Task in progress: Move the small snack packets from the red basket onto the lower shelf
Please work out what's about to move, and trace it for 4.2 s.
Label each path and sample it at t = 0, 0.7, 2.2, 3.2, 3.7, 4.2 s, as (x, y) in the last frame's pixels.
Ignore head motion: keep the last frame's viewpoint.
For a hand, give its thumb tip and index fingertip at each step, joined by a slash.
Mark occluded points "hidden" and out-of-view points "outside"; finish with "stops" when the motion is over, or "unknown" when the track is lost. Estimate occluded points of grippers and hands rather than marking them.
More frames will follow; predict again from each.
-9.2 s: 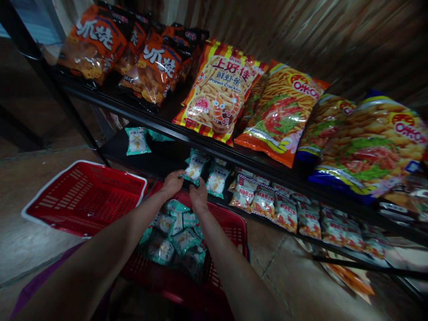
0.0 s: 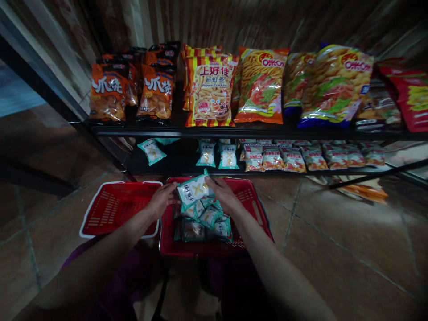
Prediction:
small teal and white snack packet: (194, 190) (191, 189) (195, 199) (190, 192) (191, 189) (186, 184)
right hand: (206, 177)/(201, 181) (202, 184)/(201, 182) (202, 195)/(200, 190) (197, 196)/(197, 190) stops

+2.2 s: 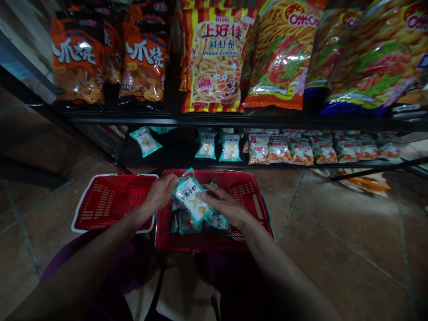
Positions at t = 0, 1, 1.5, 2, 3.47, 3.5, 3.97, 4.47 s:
small teal and white snack packet: (193, 197) (187, 189) (188, 186) (183, 181) (181, 185) (180, 185) (180, 182) (183, 181)
left hand: (178, 179)/(177, 188) (172, 173)/(171, 177) (174, 172)/(175, 175) (182, 183)/(181, 182) (176, 184)/(178, 183) (175, 184)/(178, 183) (176, 183)/(176, 183) (177, 186)/(171, 183)
right hand: (200, 194)/(199, 187) (194, 195)/(195, 186) (195, 194)/(195, 186) (193, 194)/(197, 187) (190, 194)/(200, 192) (190, 194)/(200, 192) (190, 192)/(199, 193) (190, 197)/(191, 197)

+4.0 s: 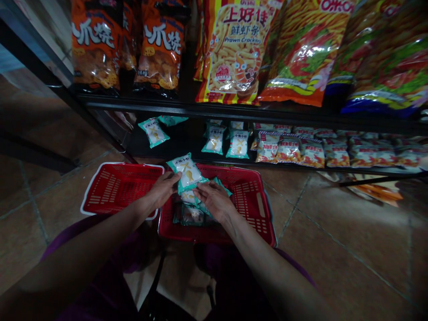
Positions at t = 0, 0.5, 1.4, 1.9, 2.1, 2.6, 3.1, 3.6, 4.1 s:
small teal and white snack packet: (187, 173) (190, 172) (187, 179) (184, 180) (181, 174) (183, 172) (185, 174) (185, 175) (179, 183)
right hand: (197, 183)/(206, 185) (197, 188)/(198, 188) (186, 205)/(184, 206) (187, 205)/(182, 206) (185, 202)/(183, 203) (190, 189)/(196, 193) (190, 190)/(201, 194) (193, 193)/(200, 194) (189, 198)/(193, 200)

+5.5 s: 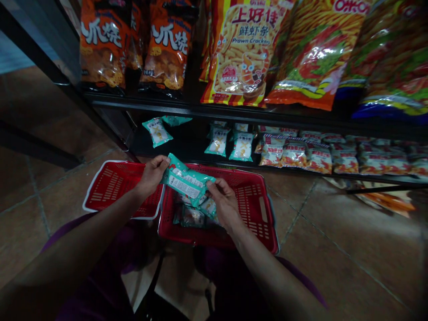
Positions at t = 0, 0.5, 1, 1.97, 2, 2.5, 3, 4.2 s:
small teal and white snack packet: (187, 182) (187, 183) (185, 185) (187, 186) (187, 186) (183, 189) (181, 191) (189, 184)
left hand: (172, 160)/(170, 166) (173, 163)/(171, 169) (173, 164)/(174, 164) (173, 166)/(172, 168) (173, 166)/(172, 169) (173, 170)/(173, 170) unknown
right hand: (208, 182)/(211, 188) (208, 184)/(213, 178) (207, 188)/(204, 180) (209, 188)/(206, 185) (208, 188)/(206, 185) (207, 192)/(201, 179) (202, 199)/(190, 184) (193, 201)/(195, 181)

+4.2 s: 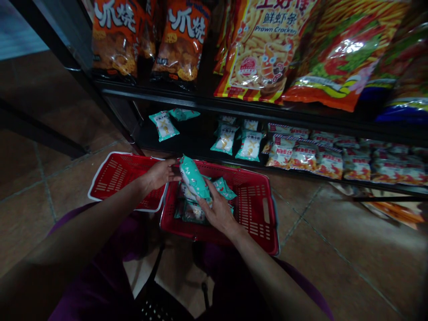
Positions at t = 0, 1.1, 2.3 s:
small teal and white snack packet: (195, 179) (197, 175) (194, 170)
right hand: (198, 197)/(201, 177) (200, 191)/(206, 194) (201, 190)/(206, 191)

